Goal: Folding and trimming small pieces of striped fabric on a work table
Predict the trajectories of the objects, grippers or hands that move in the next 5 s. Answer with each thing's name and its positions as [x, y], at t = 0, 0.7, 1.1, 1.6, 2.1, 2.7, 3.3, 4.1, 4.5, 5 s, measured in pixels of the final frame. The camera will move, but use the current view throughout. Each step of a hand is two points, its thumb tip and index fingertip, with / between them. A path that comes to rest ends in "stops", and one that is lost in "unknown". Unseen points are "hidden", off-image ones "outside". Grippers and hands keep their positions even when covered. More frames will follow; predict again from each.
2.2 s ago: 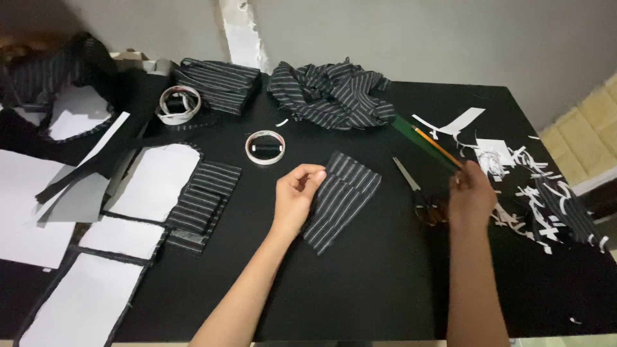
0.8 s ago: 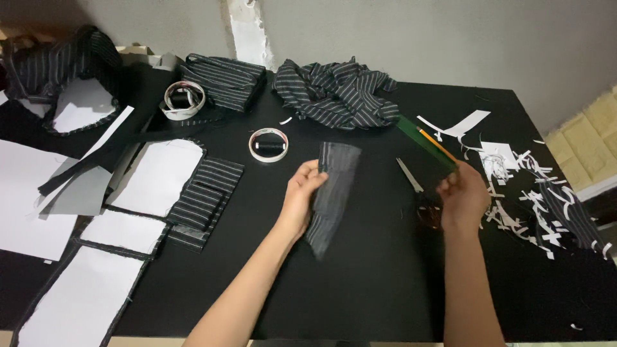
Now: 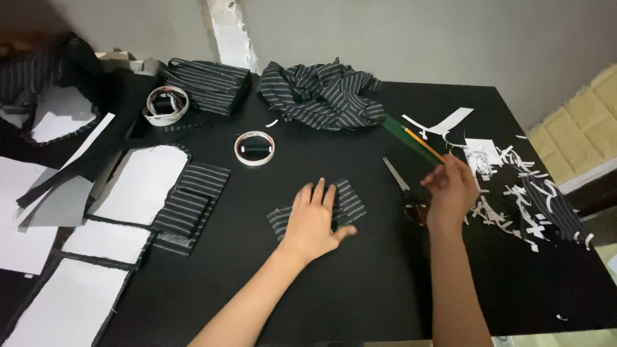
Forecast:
small striped fabric piece with white backing: [317, 210] [311, 175] [301, 201] [304, 207] [304, 206] [304, 206] [301, 205] [304, 202] [302, 206] [305, 201]
scissors with brown handles: [407, 192] [407, 192] [407, 192] [411, 196] [384, 206] [364, 211] [401, 190] [418, 196] stops
left hand: [355, 232]/[331, 188] [300, 166]/[279, 190] [337, 224]/[341, 204] [312, 174]/[322, 199] [308, 171]/[317, 197] [309, 172]/[317, 197] [302, 166]/[317, 192] [310, 176]/[324, 182] [297, 169]/[313, 172] [331, 221]/[320, 187]
right hand: [450, 159]/[446, 157] [499, 209]/[502, 208] [396, 244]/[394, 241] [414, 203]/[422, 197] [381, 233]/[391, 221] [369, 229]/[389, 220] [403, 210]/[416, 202] [299, 253]/[290, 230] [358, 243]/[342, 244] [504, 151]/[510, 151]

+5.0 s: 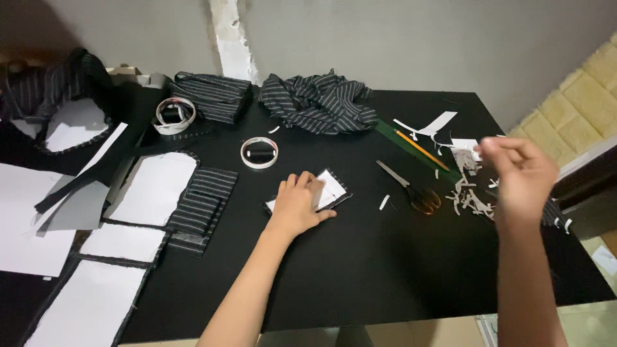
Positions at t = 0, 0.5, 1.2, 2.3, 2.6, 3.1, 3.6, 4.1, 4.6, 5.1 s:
small striped fabric piece with white backing: [309, 198] [303, 165] [327, 154] [350, 170] [329, 147] [344, 156] [347, 170] [346, 169] [349, 171] [234, 142]
left hand: [335, 215]/[323, 184] [291, 152]/[295, 148] [315, 178]/[318, 167] [343, 191]/[350, 160] [338, 178]/[305, 144] [349, 188]/[314, 144] [329, 192]/[331, 187] [322, 190]/[330, 188] [322, 192]/[330, 189] [227, 167]/[220, 161]
right hand: [484, 141]/[489, 141] [367, 159]/[367, 163] [347, 173]/[348, 168] [359, 177]/[350, 181] [379, 161]/[384, 145] [355, 181]/[349, 174] [367, 166]/[362, 175] [370, 163]/[367, 187] [370, 160]/[374, 190] [396, 163]/[372, 156]

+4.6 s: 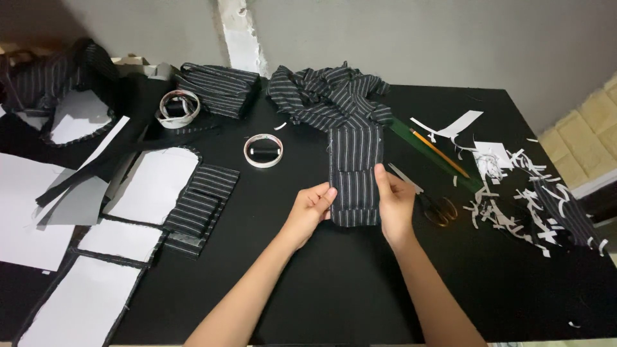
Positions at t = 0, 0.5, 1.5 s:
small striped fabric piece with white backing: [355, 175] [228, 143] [154, 216]
left hand: [327, 195]/[336, 192] [223, 168]/[215, 162] [288, 208]/[287, 183]
right hand: [377, 166]/[380, 199] [407, 170]/[380, 161] [395, 187]/[398, 184]

